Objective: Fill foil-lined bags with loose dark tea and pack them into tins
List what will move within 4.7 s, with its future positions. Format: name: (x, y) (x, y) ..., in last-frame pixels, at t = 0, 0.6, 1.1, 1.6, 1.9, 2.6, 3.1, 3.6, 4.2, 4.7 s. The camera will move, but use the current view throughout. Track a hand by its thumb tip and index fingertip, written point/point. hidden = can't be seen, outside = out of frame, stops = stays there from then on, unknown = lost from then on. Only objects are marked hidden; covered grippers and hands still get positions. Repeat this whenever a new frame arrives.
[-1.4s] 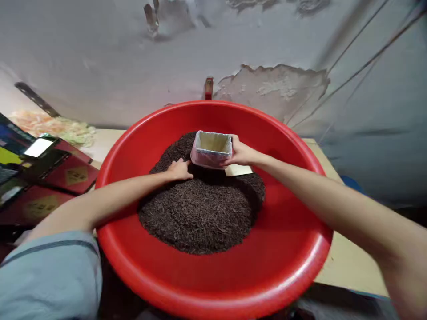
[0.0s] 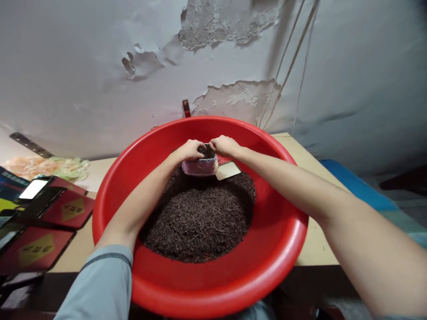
left hand: (201, 157)/(206, 151) (212, 159)/(208, 156) (185, 159)/(182, 149) (186, 168)/(182, 158) (182, 167)/(182, 160) (179, 143)/(183, 142) (199, 146)/(211, 139) (186, 161)/(181, 160) (190, 142)/(201, 133) (182, 176)/(185, 160)

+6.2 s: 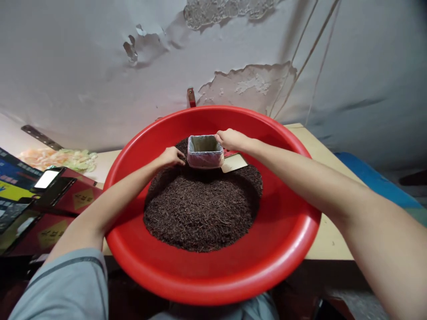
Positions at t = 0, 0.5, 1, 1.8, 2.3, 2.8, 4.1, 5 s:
pink foil-lined tea bag: (205, 152) (205, 152) (206, 152) (206, 152) (205, 153) (206, 154) (204, 166) (202, 165)
left hand: (184, 164)/(185, 157) (179, 139)/(176, 131) (176, 175)/(176, 167) (190, 163)/(184, 153) (185, 173)/(187, 167) (202, 133)/(199, 125) (189, 173)/(198, 164) (180, 194)/(183, 183)
right hand: (214, 136)/(218, 144) (215, 136)/(218, 145) (215, 135)/(217, 143) (215, 136)/(218, 142) (215, 136)/(219, 142) (216, 141)/(219, 142) (217, 155)/(216, 163) (219, 156)/(219, 164)

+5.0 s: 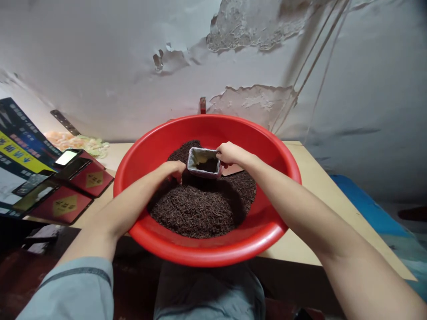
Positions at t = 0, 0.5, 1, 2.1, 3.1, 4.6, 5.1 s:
left hand: (180, 186)/(184, 177) (199, 146)/(200, 137) (187, 194)/(186, 188) (191, 200)/(181, 187) (190, 212)/(190, 196) (191, 179)/(197, 179) unknown

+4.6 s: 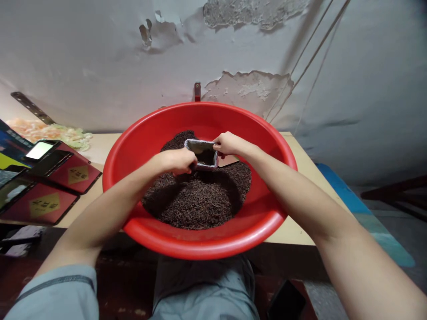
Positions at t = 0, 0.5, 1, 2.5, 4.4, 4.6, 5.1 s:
pink foil-lined tea bag: (203, 155) (200, 155) (200, 156) (205, 152) hidden (202, 145) (200, 144)

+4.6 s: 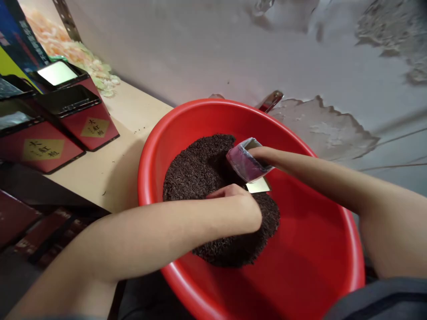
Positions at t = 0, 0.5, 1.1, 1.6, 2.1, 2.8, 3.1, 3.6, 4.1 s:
pink foil-lined tea bag: (248, 161) (249, 160) (249, 159) (252, 165) (253, 174) (253, 167) stops
left hand: (234, 227)/(239, 219) (228, 214)/(237, 218) (219, 225)/(225, 208) (221, 223)/(227, 211) (257, 167)/(270, 151) (211, 219)/(216, 206) (257, 172)/(259, 167) (232, 215)/(231, 179) (196, 229)/(207, 207)

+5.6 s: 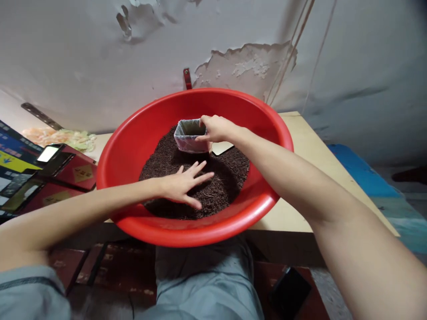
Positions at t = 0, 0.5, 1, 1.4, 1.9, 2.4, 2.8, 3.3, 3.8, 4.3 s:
left hand: (201, 204)/(213, 171) (197, 215)/(214, 194) (192, 185)/(202, 176) (181, 133)/(192, 126) (195, 120)/(196, 112) (191, 212)/(205, 181) (183, 215)/(196, 190) (188, 216)/(196, 190) (185, 182)/(193, 171) (192, 117)/(187, 111)
right hand: (197, 140)/(201, 127) (197, 141)/(200, 127) (200, 143)/(201, 104) (201, 143)/(198, 107) (201, 143)/(199, 107) (201, 144)/(198, 109) (200, 144)/(199, 111) (200, 154)/(187, 120) (201, 147)/(197, 111) (201, 146)/(196, 110)

